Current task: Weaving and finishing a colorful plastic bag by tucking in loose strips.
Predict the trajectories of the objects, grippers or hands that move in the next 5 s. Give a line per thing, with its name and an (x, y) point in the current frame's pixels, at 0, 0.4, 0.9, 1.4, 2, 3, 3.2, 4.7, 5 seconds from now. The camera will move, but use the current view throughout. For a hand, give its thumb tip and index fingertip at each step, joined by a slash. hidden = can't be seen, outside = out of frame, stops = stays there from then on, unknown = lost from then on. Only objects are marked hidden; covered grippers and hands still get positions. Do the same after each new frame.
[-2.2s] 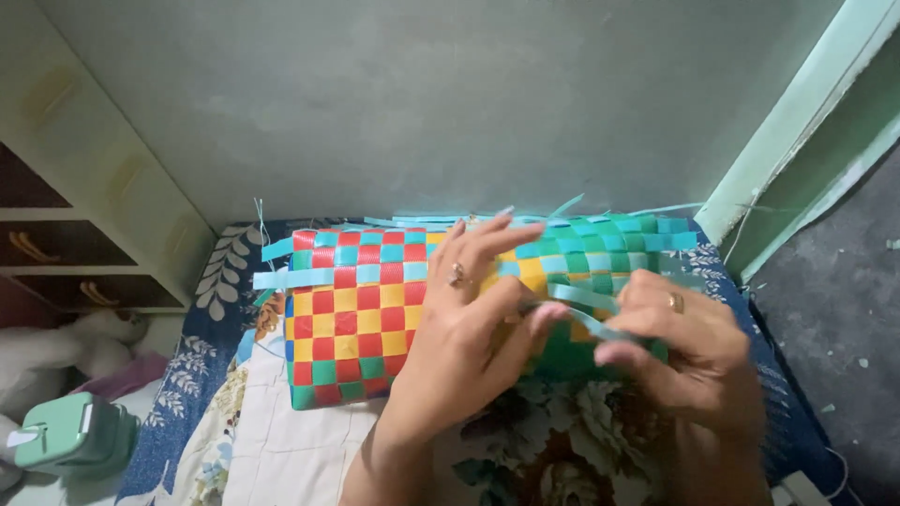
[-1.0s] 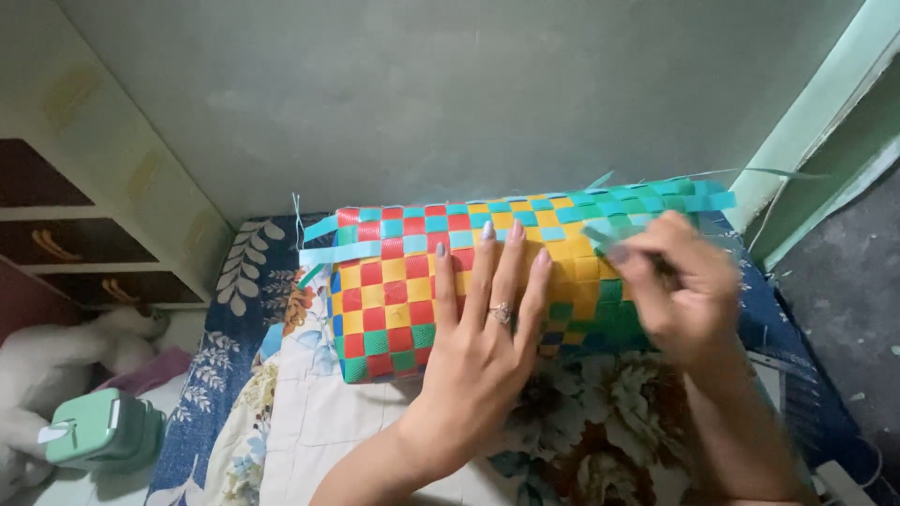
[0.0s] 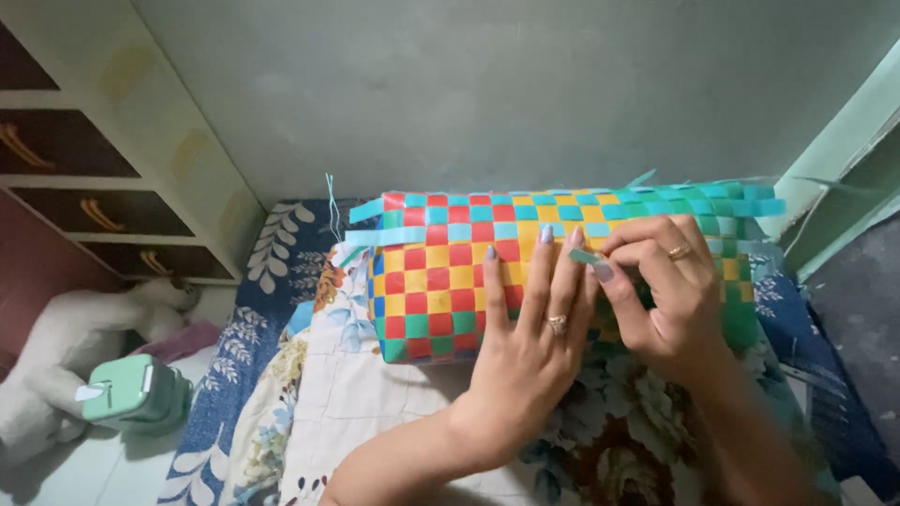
colorful checkered woven plastic bag: (560, 274) (564, 269) (563, 267) (562, 263) (565, 265) (568, 265) (567, 283) (540, 288) (548, 291)
light blue plastic strip: (591, 259) (591, 258) (601, 256) (601, 256) (596, 257) (613, 257) (643, 260) (620, 268) (619, 278)
left hand: (576, 316)/(585, 259) (576, 317)/(585, 260) (576, 308)/(599, 261) (569, 306)/(602, 258) (577, 314)/(602, 260) (579, 319)/(612, 261) (583, 335)/(623, 281) (588, 334)/(606, 293) (591, 339)/(608, 301)
right hand: (601, 261)/(605, 264) (601, 262)/(609, 259) (608, 263)/(618, 267) (609, 258)/(620, 265) (606, 259)/(615, 263) (628, 262)/(634, 272) (663, 278)/(670, 296) (630, 274)/(665, 290) (635, 273)/(665, 287)

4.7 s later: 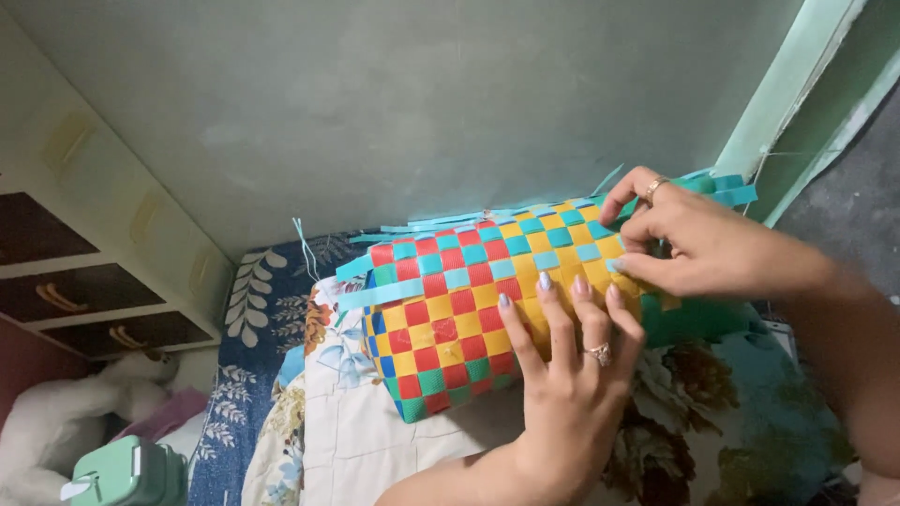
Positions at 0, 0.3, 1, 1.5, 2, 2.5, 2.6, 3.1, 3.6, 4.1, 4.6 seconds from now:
colorful checkered woven plastic bag: (546, 295) (555, 294) (567, 287) (601, 270) (606, 270) (606, 283) (611, 279) (610, 274) (617, 286) (622, 289) (641, 281)
light blue plastic strip: (616, 263) (617, 272) (622, 271) (599, 237) (638, 243) (657, 219) (663, 215) (653, 225) (639, 219) (644, 228) (657, 245)
left hand: (600, 332)/(612, 291) (604, 335)/(614, 297) (603, 332)/(614, 296) (581, 329)/(606, 270) (591, 341)/(608, 259) (594, 343)/(598, 224) (598, 344)/(606, 224) (596, 340)/(609, 226) (633, 294)/(582, 211) (594, 251)/(583, 221) (553, 267)/(547, 234)
right hand: (627, 267)/(661, 277) (631, 266)/(660, 274) (627, 253)/(648, 256) (602, 236)/(619, 231) (626, 244)/(644, 234) (632, 224)/(643, 207) (635, 231)/(647, 203) (631, 225)/(658, 230) (622, 232)/(651, 233) (618, 236)/(653, 237) (609, 284)/(638, 194)

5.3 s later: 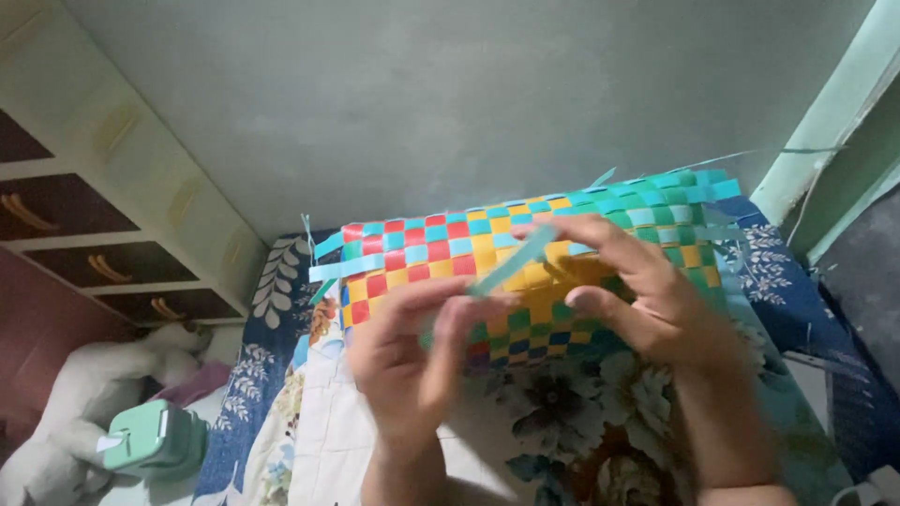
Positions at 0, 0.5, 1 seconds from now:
colorful checkered woven plastic bag: (527, 278) (524, 304) (505, 280)
light blue plastic strip: (515, 260) (540, 286) (529, 277)
left hand: (464, 309)/(451, 288) (508, 290)/(501, 284) (502, 369)/(492, 378)
right hand: (572, 299)/(544, 237) (561, 302)/(572, 310) (559, 291)/(564, 293)

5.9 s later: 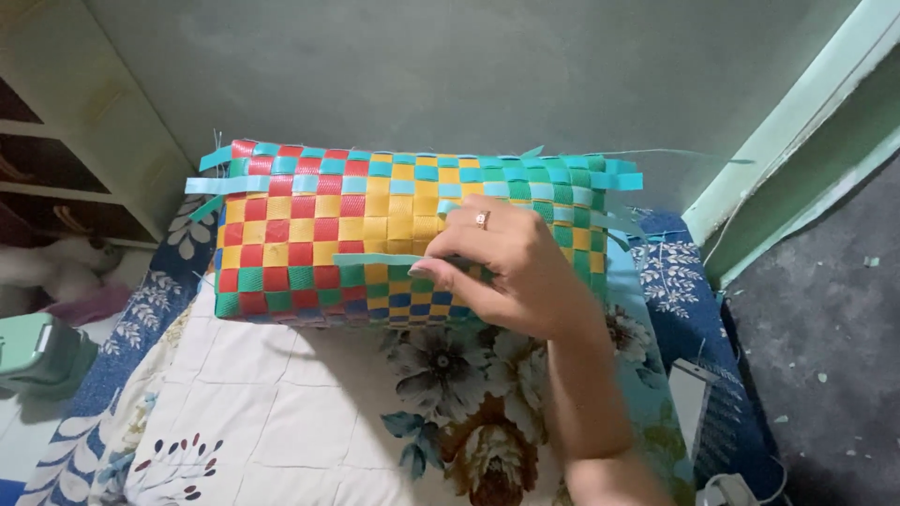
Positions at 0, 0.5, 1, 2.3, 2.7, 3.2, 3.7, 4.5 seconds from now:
colorful checkered woven plastic bag: (411, 235) (411, 235) (411, 235) (410, 238) (399, 234) (403, 249) stops
light blue plastic strip: (408, 260) (415, 265) (427, 231) (464, 220) (484, 250) (441, 237) (443, 251) (439, 248)
right hand: (419, 255)/(429, 272) (430, 265)/(437, 280) (444, 235)/(449, 246) (482, 229)/(480, 221) (500, 263)/(504, 243) (457, 237)/(458, 257) (461, 251)/(465, 274) (449, 244)/(457, 257)

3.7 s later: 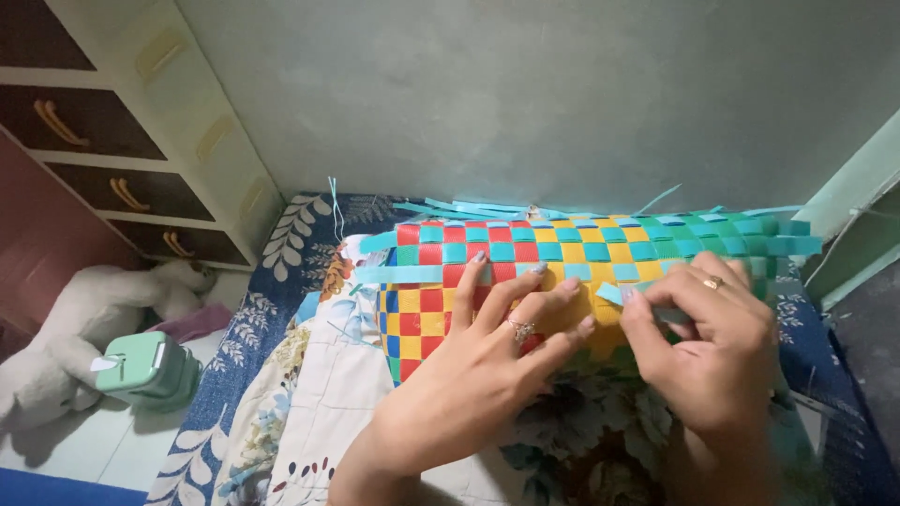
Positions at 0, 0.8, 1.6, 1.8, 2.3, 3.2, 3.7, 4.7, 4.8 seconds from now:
light blue plastic strip: (619, 297) (613, 293) (584, 282) (579, 291) (599, 307) (601, 297) (594, 300) (635, 289) (644, 288)
left hand: (538, 382)/(587, 324) (547, 385)/(591, 316) (612, 348)/(547, 236) (610, 351)/(545, 237) (610, 356)/(555, 238) (611, 361)/(565, 241) (615, 365)/(564, 244) (602, 355)/(564, 245) (604, 356)/(561, 245)
right hand: (637, 297)/(650, 323) (623, 289)/(636, 303) (616, 312)/(586, 277) (605, 315)/(586, 280) (621, 332)/(614, 306) (627, 332)/(612, 300) (618, 338)/(598, 303) (590, 345)/(584, 296) (596, 342)/(595, 298)

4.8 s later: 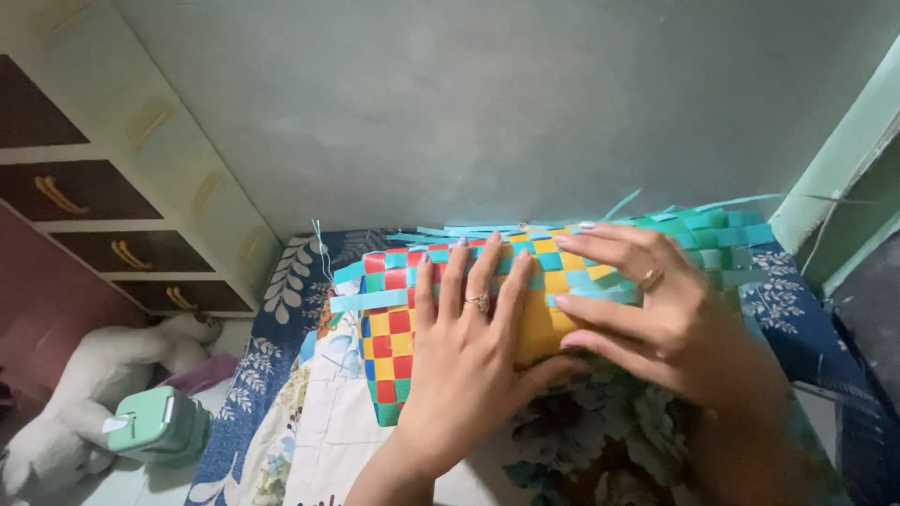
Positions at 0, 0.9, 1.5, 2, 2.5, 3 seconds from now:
light blue plastic strip: (602, 291) (564, 294) (564, 295) (578, 294) stops
left hand: (577, 360)/(522, 257) (582, 358)/(514, 247) (584, 357)/(521, 252) (583, 356)/(524, 250) (544, 314)/(504, 277) (521, 299)/(504, 320)
right hand: (564, 348)/(557, 305) (566, 298)/(565, 285) (569, 306)/(568, 285) (589, 311)/(580, 283) (584, 312)/(579, 285) (564, 306)/(572, 288)

